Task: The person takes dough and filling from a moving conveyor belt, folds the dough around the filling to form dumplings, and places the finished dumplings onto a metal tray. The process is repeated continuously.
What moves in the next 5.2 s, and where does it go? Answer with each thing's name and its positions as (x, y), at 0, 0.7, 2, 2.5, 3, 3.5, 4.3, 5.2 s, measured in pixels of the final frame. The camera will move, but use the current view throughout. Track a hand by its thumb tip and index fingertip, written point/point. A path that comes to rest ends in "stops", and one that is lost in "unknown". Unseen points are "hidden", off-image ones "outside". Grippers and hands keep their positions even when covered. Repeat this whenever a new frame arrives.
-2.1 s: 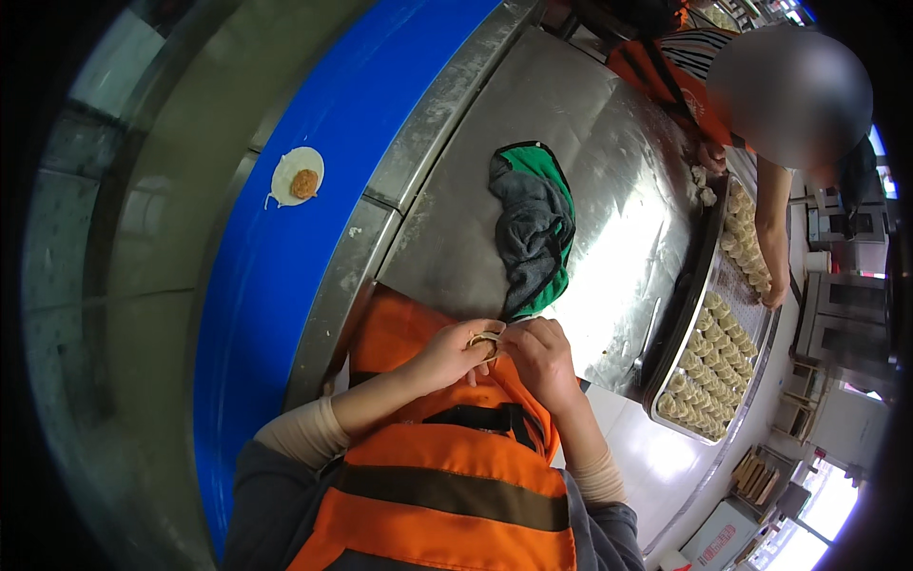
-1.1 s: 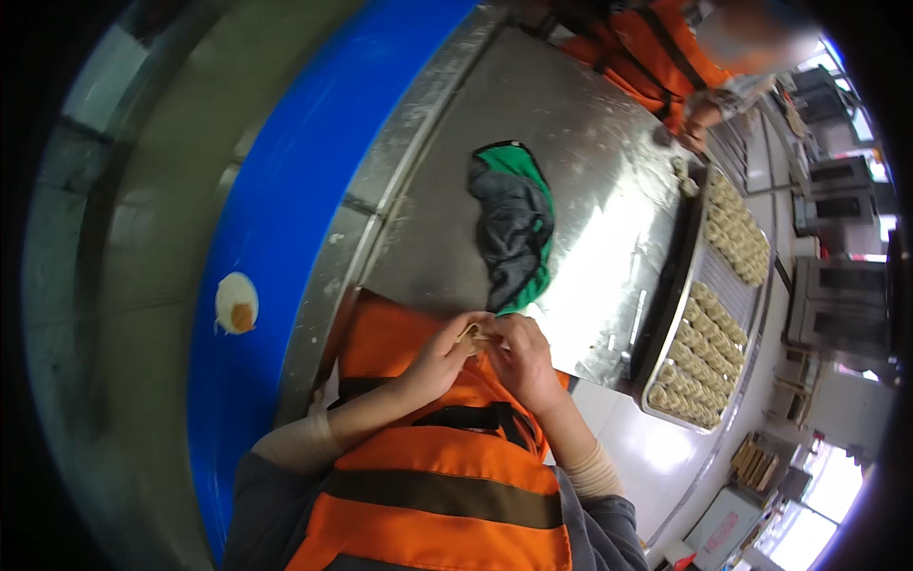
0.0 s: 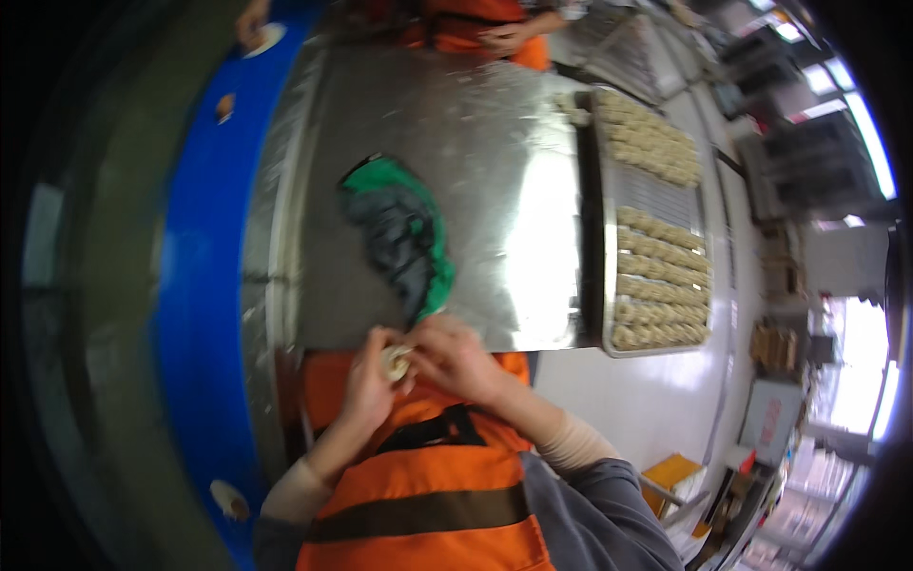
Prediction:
pleated dumpling: (395, 363) (407, 357) (398, 350) (661, 236) (688, 242) hidden hidden hidden
dough wrapper / dumpling: hidden hidden (267, 34) (267, 34) (267, 34) (267, 34) (267, 34) (181, 280)
lump of meat filling: hidden hidden hidden outside outside outside (171, 139) (151, 292)
left hand: (371, 329)/(401, 346) (399, 330)/(415, 341) (376, 322)/(405, 315) (327, 297)/(357, 290) (288, 281)/(301, 274) (215, 142)/(221, 144) (214, 135)/(212, 128) (199, 272)/(176, 254)
right hand: (414, 353)/(412, 344) (424, 358)/(417, 350) (413, 368)/(396, 334) (653, 245)/(666, 231) (698, 240)/(696, 240) (708, 257)/(718, 238) (656, 287)/(664, 269) (646, 277)/(647, 262)

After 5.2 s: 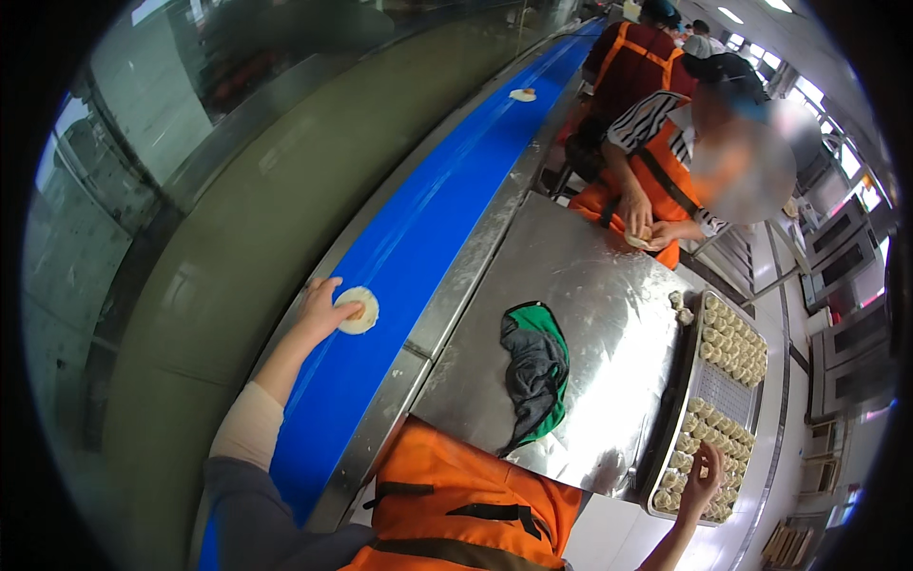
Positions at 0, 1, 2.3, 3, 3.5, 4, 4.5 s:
dough wrapper / dumpling: (357, 310) (404, 424) (531, 466) stops
lump of meat filling: (355, 310) hidden (526, 461) (523, 465) stops
left hand: (354, 307)/(338, 278) (330, 387)/(336, 388) (527, 470)/(528, 461) (528, 472)/(535, 462) (525, 470)/(533, 451) (521, 477)/(527, 456) (525, 470)/(530, 465)
right hand: (698, 456)/(703, 444) (573, 453)/(575, 438) (545, 464)/(550, 458) (543, 469)/(545, 464) (535, 472)/(538, 465) (528, 474)/(532, 466) (540, 477)/(543, 465)

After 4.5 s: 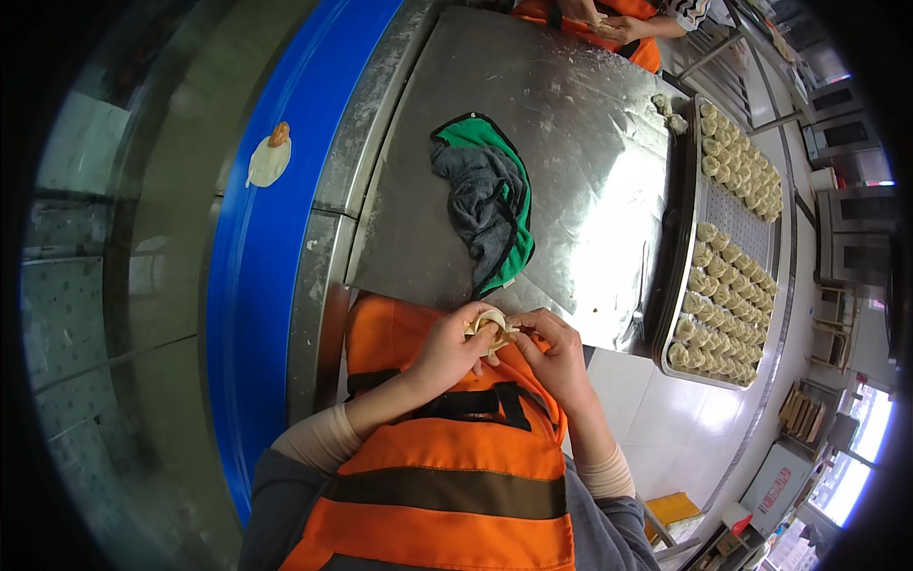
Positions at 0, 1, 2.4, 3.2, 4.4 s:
left hand: (494, 328)/(501, 321) (488, 336)/(497, 323) (484, 325)/(500, 305) (477, 300)/(494, 317) (478, 305)/(492, 320)

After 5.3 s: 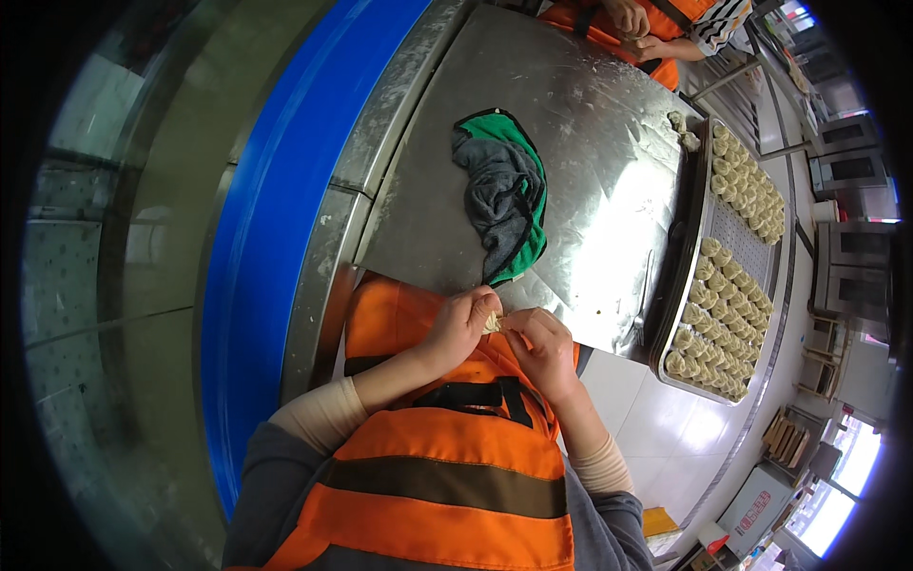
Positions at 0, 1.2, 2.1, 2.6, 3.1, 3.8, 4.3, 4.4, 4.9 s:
dough wrapper / dumpling: (491, 323) (495, 331) (705, 242) (698, 241) (713, 228) stops
green and grey cloth: (502, 191) (502, 191) (502, 191) (502, 191) (503, 174) (477, 127) (477, 121) stops
left hand: (495, 297)/(497, 310) (491, 297)/(518, 294) (446, 263)/(480, 276) (468, 266)/(470, 241) (511, 188)/(504, 169) (509, 114)/(488, 121) (491, 109)/(492, 94) (490, 110)/(493, 94) (501, 101)/(493, 105)
right hand: (507, 334)/(509, 324) (510, 346)/(512, 315) (711, 227)/(719, 212) (697, 233)/(703, 225) (524, 202)/(534, 168) (502, 157)/(519, 123) (499, 156)/(514, 123) (498, 155)/(512, 123) (506, 155)/(519, 120)

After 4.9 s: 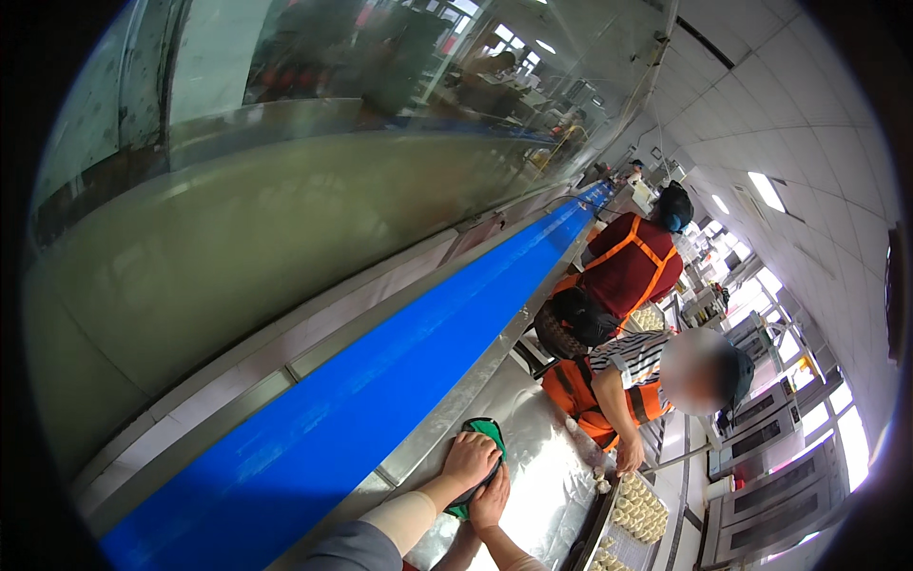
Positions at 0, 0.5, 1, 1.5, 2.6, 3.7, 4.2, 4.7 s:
green and grey cloth: (479, 460) (480, 460) (479, 461) (481, 462) (478, 460) (498, 491) (499, 499) (494, 508)
left hand: (500, 451)/(491, 450) (500, 451)/(493, 450) (498, 451)/(492, 450) (492, 451)/(488, 446) (462, 461)/(468, 438) (441, 466)/(468, 478) (439, 485)/(469, 490) (451, 484)/(467, 488)

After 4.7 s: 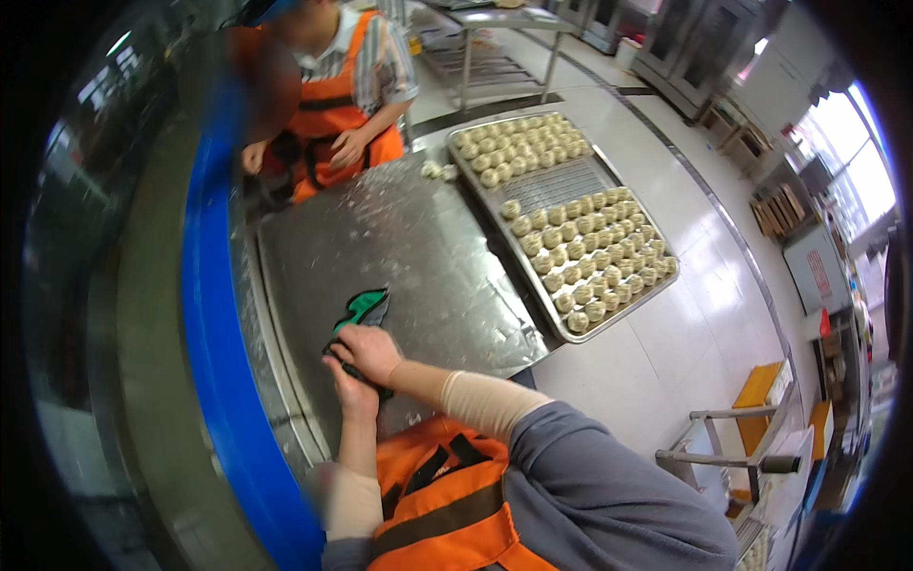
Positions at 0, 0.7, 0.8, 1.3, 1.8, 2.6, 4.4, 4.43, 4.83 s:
green and grey cloth: (361, 331) (362, 330) (361, 329) (362, 328) (363, 334) (370, 350) (357, 360) stops
left hand: (321, 360)/(344, 339) (348, 345)/(351, 350) (348, 339)/(346, 343) (340, 330)/(344, 337) (347, 352)/(332, 333) (352, 363)/(334, 347) (340, 377)/(322, 360) stops
right hand: (338, 349)/(347, 344) (354, 335)/(358, 330) (354, 336)/(357, 328) (354, 335)/(356, 324) (353, 338)/(354, 330) (619, 192)/(618, 181) (633, 219)/(627, 209) (633, 218)/(627, 208) (632, 213)/(634, 203)

